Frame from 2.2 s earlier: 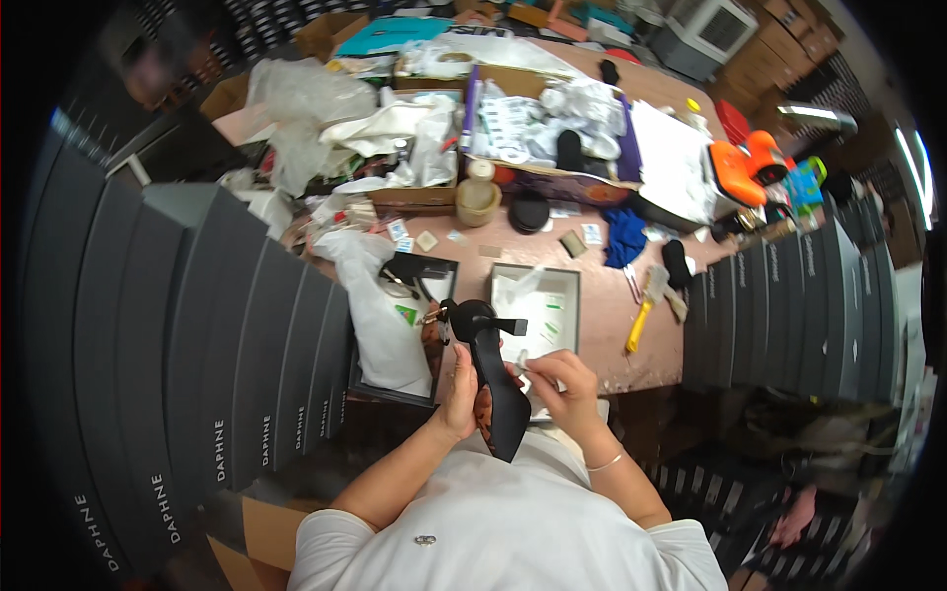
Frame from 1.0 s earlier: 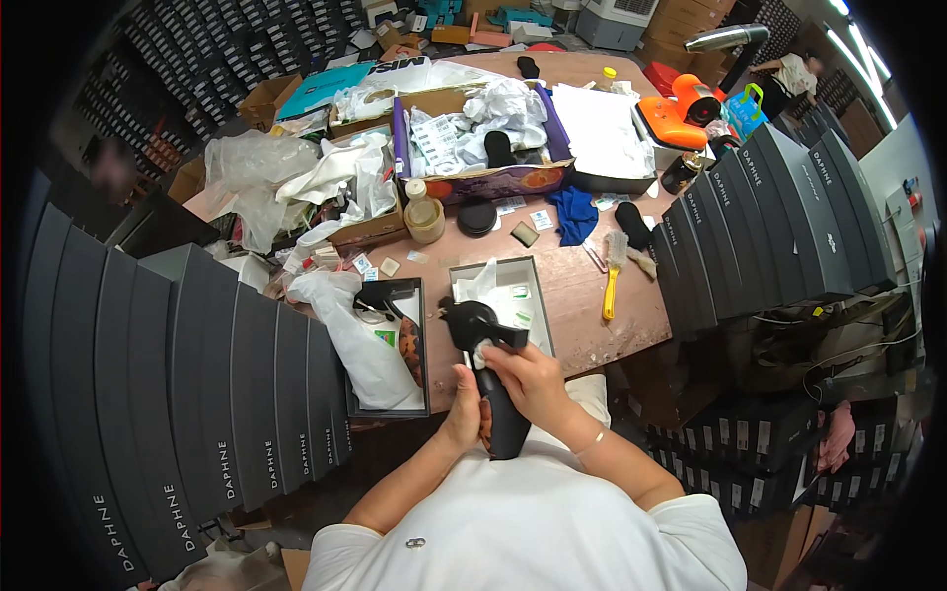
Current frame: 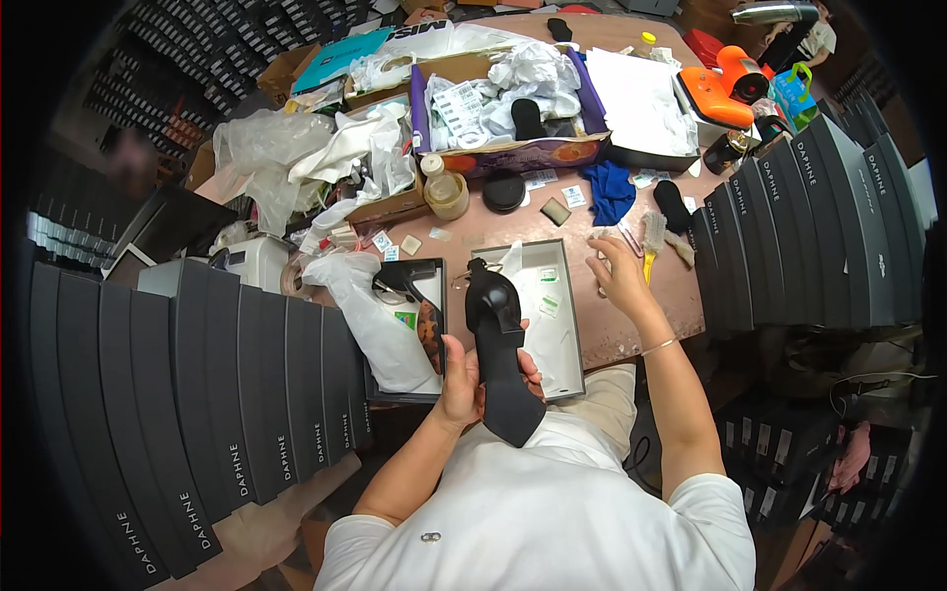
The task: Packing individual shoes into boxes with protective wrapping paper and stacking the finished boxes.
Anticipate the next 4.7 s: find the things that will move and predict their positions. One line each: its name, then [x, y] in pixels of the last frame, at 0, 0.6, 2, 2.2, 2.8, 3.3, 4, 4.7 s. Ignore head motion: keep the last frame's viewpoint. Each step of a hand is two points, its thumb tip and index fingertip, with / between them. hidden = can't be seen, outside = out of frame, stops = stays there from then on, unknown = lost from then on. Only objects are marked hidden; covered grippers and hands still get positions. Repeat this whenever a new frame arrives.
black high-heeled shoe with tortoiseshell toe: [499, 355] [494, 361] [633, 337] [638, 322] [517, 370] [548, 357] hidden hidden
white translucent shoe wrapping bag: [518, 281] [518, 281] [540, 275] [516, 244] [445, 326] [460, 314] [522, 307] [557, 335]
left hand: [437, 334]/[522, 320] [427, 345]/[522, 330] [517, 255]/[525, 250] [499, 274]/[498, 284] [436, 355]/[423, 318] [492, 300]/[491, 282] [529, 400]/[550, 391] [522, 428]/[544, 418]
right hand: [591, 261]/[594, 244] [570, 297]/[567, 282] [651, 396]/[624, 337] [659, 388]/[629, 329] [555, 377]/[511, 349] [615, 372]/[542, 368] [511, 364]/[508, 333] [540, 343]/[534, 309]

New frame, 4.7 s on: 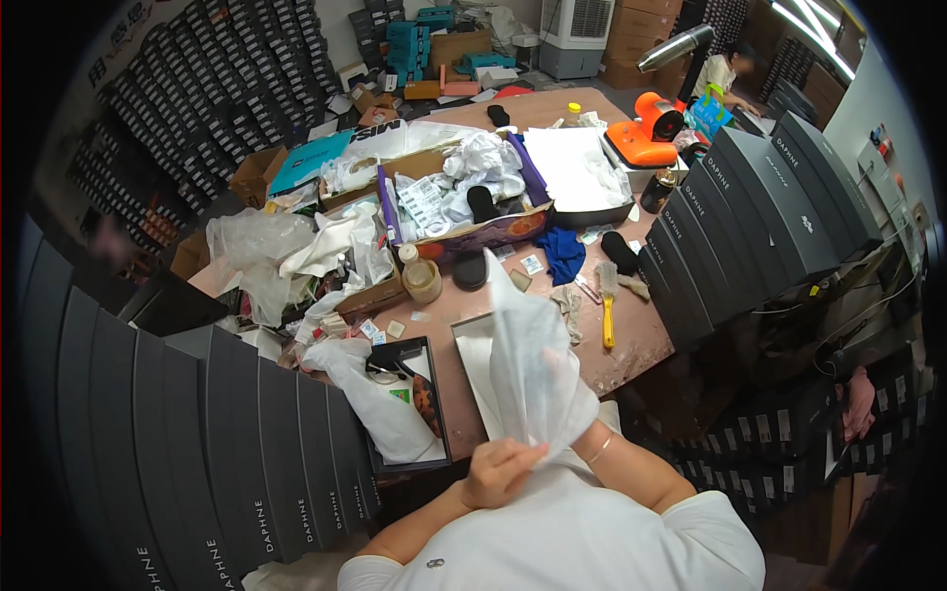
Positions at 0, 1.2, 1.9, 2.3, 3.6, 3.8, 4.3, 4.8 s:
black high-heeled shoe with tortoiseshell toe: [416, 384] [416, 384] [416, 384] [416, 384] [505, 434] [496, 419] [543, 366] [513, 416]
white translucent shoe wrapping bag: [536, 369] [589, 406] [497, 373] [506, 398] [478, 380] stops
white translucent shoe wrapping bag: [377, 402] [377, 402] [377, 402] [377, 402] [377, 402] [377, 402] [421, 304] [443, 365]
left hand: [523, 456]/[541, 438] [526, 418]/[539, 383] [488, 362]/[497, 353] [515, 386]/[517, 386] [484, 460]/[494, 440] [424, 372]/[416, 348] [453, 333]/[445, 332] [407, 403]/[401, 386]
right hand: [524, 382]/[513, 357] [605, 407]/[586, 405] [516, 447]/[511, 414] [528, 420]/[526, 385] [530, 434]/[498, 420] [544, 431]/[515, 409] [614, 387]/[579, 372] [555, 391]/[522, 399]

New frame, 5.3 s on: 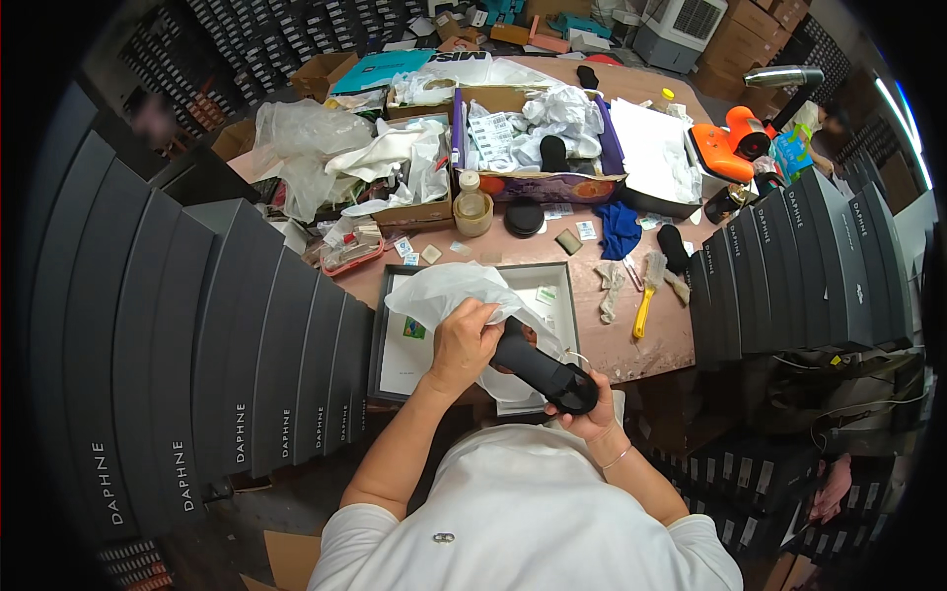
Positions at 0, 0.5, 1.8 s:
black high-heeled shoe with tortoiseshell toe: [539, 369] [536, 397] hidden
white translucent shoe wrapping bag: [451, 295] [477, 316] [469, 337]
left hand: [497, 324]/[501, 307] [520, 371]/[542, 355] [433, 371]/[426, 325]
right hand: [595, 368]/[556, 371] [555, 396]/[544, 378] [533, 435]/[522, 394]

